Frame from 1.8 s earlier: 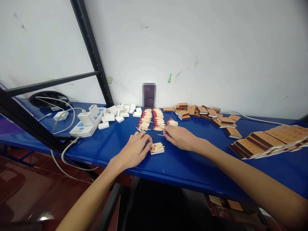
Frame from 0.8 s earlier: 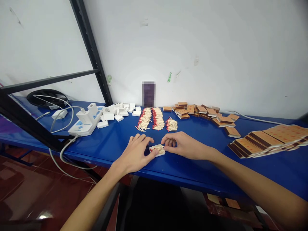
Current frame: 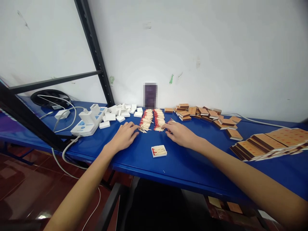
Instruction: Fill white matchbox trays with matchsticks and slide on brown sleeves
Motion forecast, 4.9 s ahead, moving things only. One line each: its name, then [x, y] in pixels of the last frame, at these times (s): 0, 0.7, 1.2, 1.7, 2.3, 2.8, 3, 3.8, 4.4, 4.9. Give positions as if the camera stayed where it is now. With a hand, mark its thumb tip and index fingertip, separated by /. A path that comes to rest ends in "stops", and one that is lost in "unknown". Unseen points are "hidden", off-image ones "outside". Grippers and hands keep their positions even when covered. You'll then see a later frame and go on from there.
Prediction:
left hand: [140, 132]/[141, 130] [142, 129]/[142, 130] [161, 149]/[161, 149] [140, 131]/[140, 131] [157, 144]/[155, 147] [160, 150]/[162, 150] [161, 150]/[161, 151] [159, 144]/[158, 147] [160, 156]/[164, 147] [161, 153]/[161, 149]
right hand: [167, 132]/[163, 131] [161, 137]/[159, 140] [167, 133]/[165, 134] [161, 131]/[162, 133] [165, 133]/[167, 134] [172, 141]/[173, 144] [172, 145]/[173, 148] [167, 151]/[168, 154] [166, 154]/[164, 153] [165, 138]/[164, 138]

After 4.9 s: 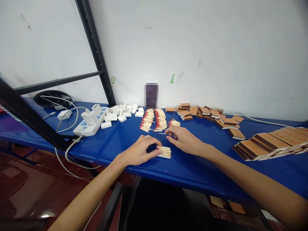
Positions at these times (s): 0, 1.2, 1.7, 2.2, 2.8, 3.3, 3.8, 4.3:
red-tipped matchstick: hidden hidden hidden hidden [146, 134] [163, 144] hidden hidden
left hand: [162, 152]/[163, 149] [143, 133]/[145, 132] [142, 130]/[141, 132] [150, 134]/[149, 133] [143, 133]/[140, 136] [160, 143]/[157, 146] [142, 133]/[141, 134] [159, 143]/[158, 143]
right hand: [167, 138]/[166, 137] [169, 146]/[169, 147] [169, 144]/[166, 145] [170, 136]/[168, 136] [162, 131]/[163, 134] [174, 141]/[177, 145] [170, 139]/[172, 141] [171, 138]/[170, 139]

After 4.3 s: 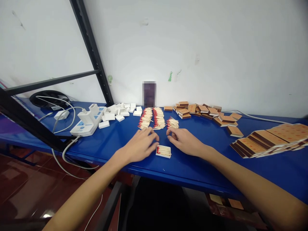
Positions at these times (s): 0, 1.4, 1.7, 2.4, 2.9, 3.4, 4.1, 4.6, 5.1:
red-tipped matchstick: hidden hidden hidden [139, 131] [140, 130] [143, 132] [158, 143] hidden hidden
left hand: [157, 142]/[156, 142] [142, 129]/[140, 131] [142, 128]/[140, 132] [165, 149]/[163, 151] [139, 132]/[138, 131] [139, 131]/[139, 133] [158, 141]/[157, 145] [166, 146]/[165, 149] [141, 131]/[139, 133]
right hand: [169, 136]/[168, 137] [160, 131]/[161, 133] [162, 132]/[163, 135] [171, 161]/[174, 161] [170, 149]/[174, 154] [156, 162]/[160, 161] [172, 148]/[174, 150] [171, 151]/[172, 155] [164, 132]/[164, 132]

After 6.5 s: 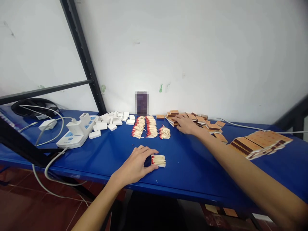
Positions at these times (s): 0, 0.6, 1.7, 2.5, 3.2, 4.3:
white matchbox tray full of matches: [158, 160] [159, 161] [158, 160] [159, 162] [212, 150] hidden
brown matchbox sleeve: [175, 123] [176, 123] [170, 162] [167, 164] [223, 156] hidden
left hand: [158, 166]/[159, 154] [158, 165]/[167, 160] [157, 165]/[160, 156] [157, 170]/[160, 159] [151, 160]/[152, 166] unknown
right hand: [178, 124]/[172, 119] [174, 127]/[174, 121] [168, 167]/[165, 159] [164, 172]/[163, 162] [222, 160]/[221, 147] [186, 150]/[181, 149]

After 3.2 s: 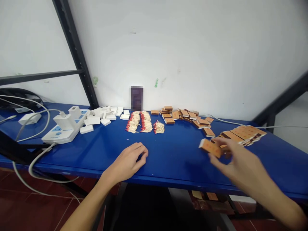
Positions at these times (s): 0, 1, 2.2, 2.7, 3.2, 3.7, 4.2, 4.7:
brown matchbox sleeve: [212, 148] hidden [182, 135] stops
white matchbox tray: hidden hidden [147, 159] [151, 149] [146, 152] stops
red-tipped matchstick: hidden hidden hidden hidden [150, 141] [146, 153] stops
right hand: [210, 152]/[210, 140] [179, 144]/[174, 143] [160, 132]/[156, 132] [159, 135]/[158, 136] [151, 141]/[151, 143] [159, 137]/[160, 139] [156, 138]/[156, 141] [152, 148]/[150, 148]

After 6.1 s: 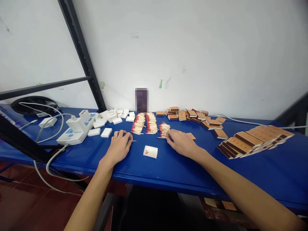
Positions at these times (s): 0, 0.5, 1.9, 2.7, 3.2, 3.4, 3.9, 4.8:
red-tipped matchstick: [161, 138] [161, 138] [161, 138] [154, 146] hidden hidden hidden hidden
left hand: [132, 139]/[132, 141] [150, 146]/[150, 150] [151, 157]/[150, 154] [152, 158]/[146, 151] [134, 140]/[138, 135] [136, 140]/[138, 137] [135, 140]/[138, 135] [135, 139]/[135, 141]
right hand: [168, 136]/[168, 140] [167, 137]/[168, 139] [166, 138]/[166, 140] [160, 147]/[161, 149] [167, 136]/[166, 138] [167, 137]/[167, 139] [157, 146]/[158, 149] [160, 140]/[158, 142]

